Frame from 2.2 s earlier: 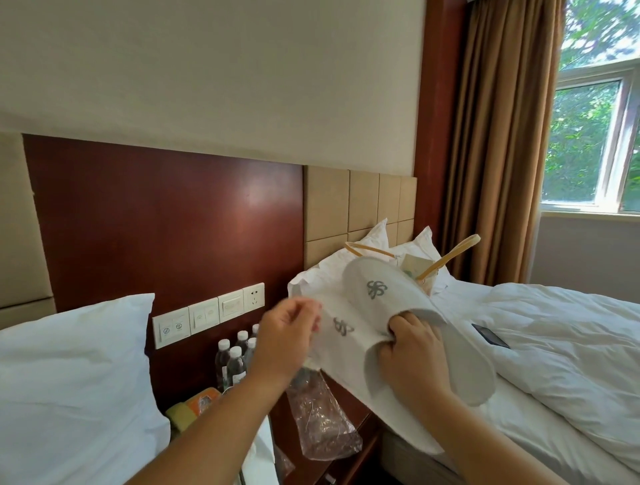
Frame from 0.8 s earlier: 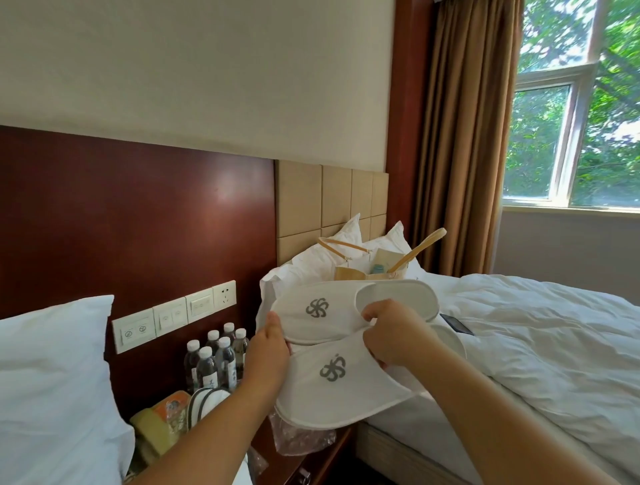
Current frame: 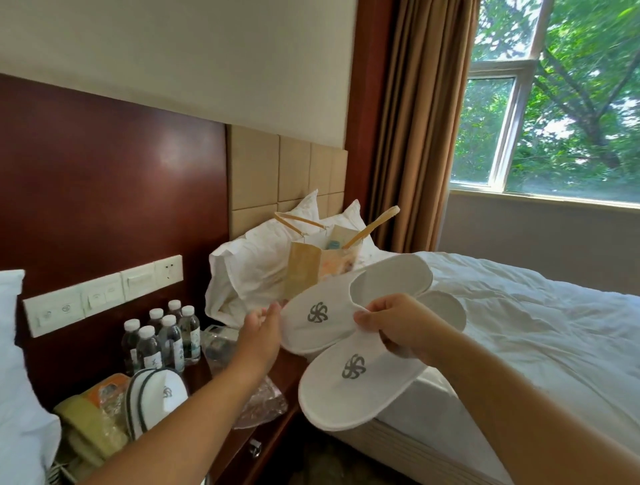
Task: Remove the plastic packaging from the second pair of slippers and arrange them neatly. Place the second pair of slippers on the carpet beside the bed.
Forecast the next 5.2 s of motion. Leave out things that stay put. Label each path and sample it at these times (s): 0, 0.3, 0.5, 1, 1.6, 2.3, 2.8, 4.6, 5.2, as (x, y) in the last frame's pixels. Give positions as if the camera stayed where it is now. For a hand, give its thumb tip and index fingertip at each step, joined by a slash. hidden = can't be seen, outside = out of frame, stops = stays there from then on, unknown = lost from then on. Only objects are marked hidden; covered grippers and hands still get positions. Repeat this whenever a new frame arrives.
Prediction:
all-white slipper with logo: (354, 302) (415, 342) (470, 362) (587, 466) outside outside outside stops
all-white slipper with logo: (380, 360) (455, 396) (515, 414) outside outside outside outside outside outside
left hand: (276, 302)/(275, 311) (384, 319)/(397, 300) (462, 375)/(479, 358) outside/(569, 463) outside outside outside outside outside
right hand: (353, 316)/(361, 330) (423, 361)/(431, 369) (478, 387)/(484, 388) outside/(616, 484) outside outside outside outside outside

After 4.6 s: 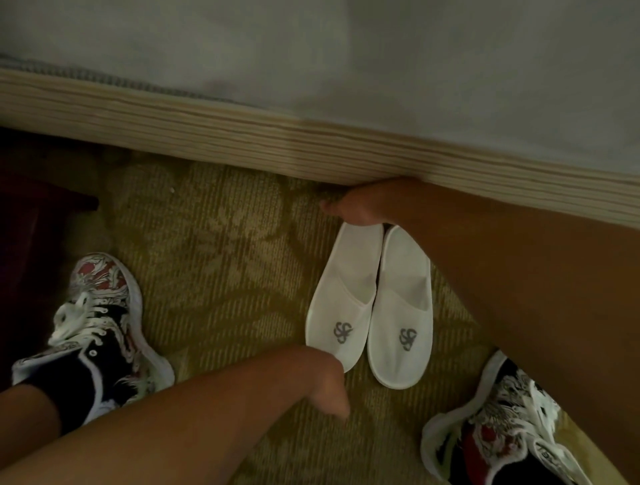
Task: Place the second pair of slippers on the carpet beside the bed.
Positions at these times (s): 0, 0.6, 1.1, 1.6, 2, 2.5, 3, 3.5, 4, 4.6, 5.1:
all-white slipper with logo: (346, 292) (347, 291) (351, 290) (351, 290) (351, 290) (342, 288) (346, 290) (345, 290) (346, 290) (339, 309) (339, 309)
all-white slipper with logo: (402, 304) (402, 304) (404, 302) (402, 301) (403, 300) (400, 301) (400, 301) (400, 300) (402, 300) (406, 347) (406, 347)
left hand: (343, 414)/(328, 389) (373, 416)/(352, 389) (423, 447)/(397, 414) (411, 453)/(391, 399) (400, 363)/(397, 368) (332, 254)/(318, 239) (337, 259)/(338, 244) (338, 259)/(333, 243) (337, 255)/(322, 237) (316, 267)/(295, 225) unknown
right hand: (318, 197)/(334, 185) (326, 206)/(350, 199) (373, 219)/(385, 226) (378, 213)/(406, 203) (382, 212)/(399, 208) (406, 257)/(431, 246) (406, 256)/(427, 250) (405, 255)/(426, 250) (412, 252)/(436, 246) (387, 271)/(406, 209) unknown

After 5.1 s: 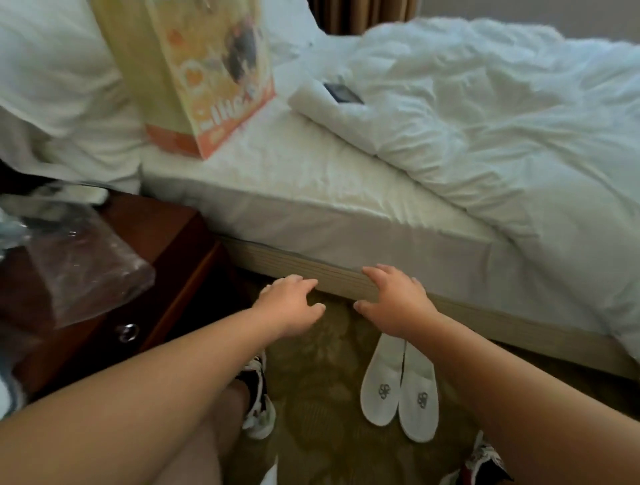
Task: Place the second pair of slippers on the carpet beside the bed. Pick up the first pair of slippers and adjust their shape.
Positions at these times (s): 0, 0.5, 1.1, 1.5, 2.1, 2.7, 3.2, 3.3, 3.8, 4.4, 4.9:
left hand: (326, 302)/(315, 274) (153, 328)/(146, 278) outside outside outside outside outside outside outside unknown
right hand: (354, 299)/(362, 262) (180, 320)/(195, 254) outside outside outside outside outside outside outside unknown

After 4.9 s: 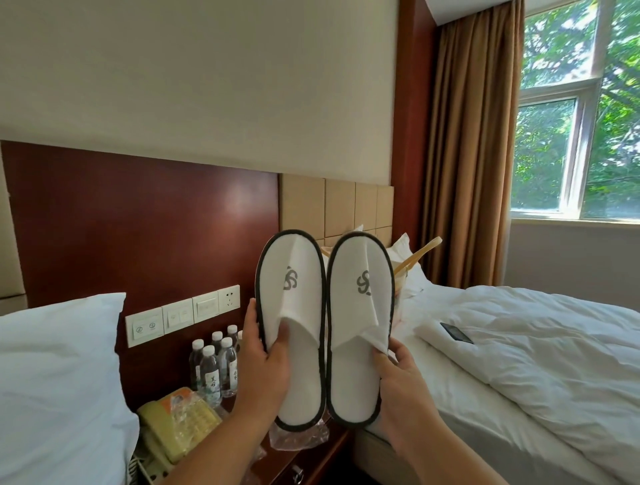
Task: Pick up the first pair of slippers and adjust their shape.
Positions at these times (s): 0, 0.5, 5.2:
white slipper with dark trim: (293, 330) (302, 331) (375, 315)
white slipper with dark trim: (358, 328) (366, 328) (448, 316)
left hand: (285, 318)/(253, 294) (282, 326)/(282, 309) (396, 308)/(393, 328)
right hand: (370, 343)/(372, 335) (379, 333)/(364, 330) (418, 317)/(415, 321)

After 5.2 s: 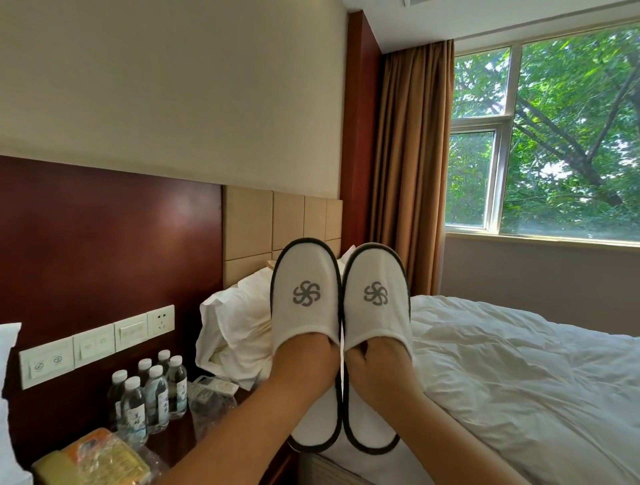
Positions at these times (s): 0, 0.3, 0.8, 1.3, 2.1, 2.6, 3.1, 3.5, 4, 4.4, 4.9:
white slipper with dark trim: (308, 345) (322, 361) (370, 405) (382, 417) (391, 427) (412, 389) (528, 366) outside outside outside hidden
white slipper with dark trim: (375, 347) (388, 366) (425, 371) (407, 349) (411, 353) (421, 321) (533, 316) outside outside outside hidden
left hand: (330, 335)/(326, 357) (346, 354)/(344, 372) (376, 377)/(389, 380) (306, 305)/(318, 340) (308, 316)/(323, 326) (330, 306)/(346, 322) (445, 299)/(459, 321) (545, 204)/(560, 224) outside outside outside
right hand: (351, 345)/(347, 350) (344, 385)/(357, 380) (384, 380)/(382, 366) (371, 381)/(368, 352) (396, 385)/(390, 392) (416, 349)/(403, 340) (535, 332)/(524, 327) outside outside outside unknown

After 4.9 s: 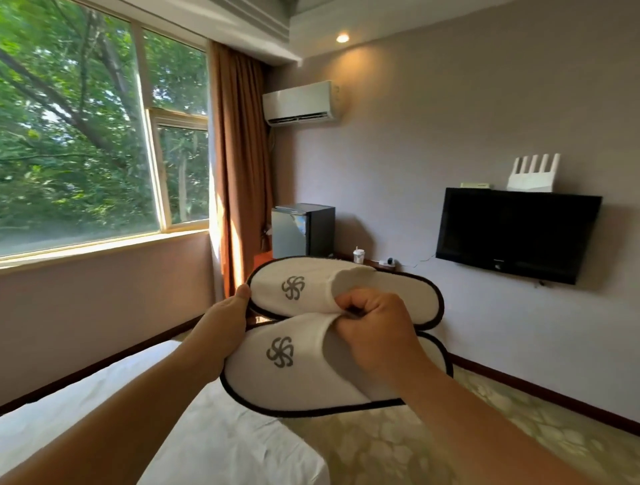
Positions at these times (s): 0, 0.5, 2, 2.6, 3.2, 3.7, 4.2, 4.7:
white slipper with dark trim: (333, 364) (381, 299) (344, 241) (298, 229) (247, 224) (216, 219) (184, 218) (145, 230)
white slipper with dark trim: (345, 292) (392, 258) (344, 223) (293, 213) (241, 211) (211, 207) (175, 208) (135, 220)
left hand: (243, 282)/(261, 307) (326, 248)/(333, 267) (310, 223)/(313, 234) (264, 218)/(270, 224) (212, 216)/(222, 220) (184, 211)/(190, 219) (151, 216)/(159, 223) (109, 227)/(119, 232)
right hand: (331, 316)/(323, 317) (381, 269)/(376, 262) (343, 227)/(340, 222) (296, 217)/(295, 214) (244, 215)/(244, 214) (214, 210)/(214, 208) (181, 208)/(184, 207) (140, 224)/(145, 217)

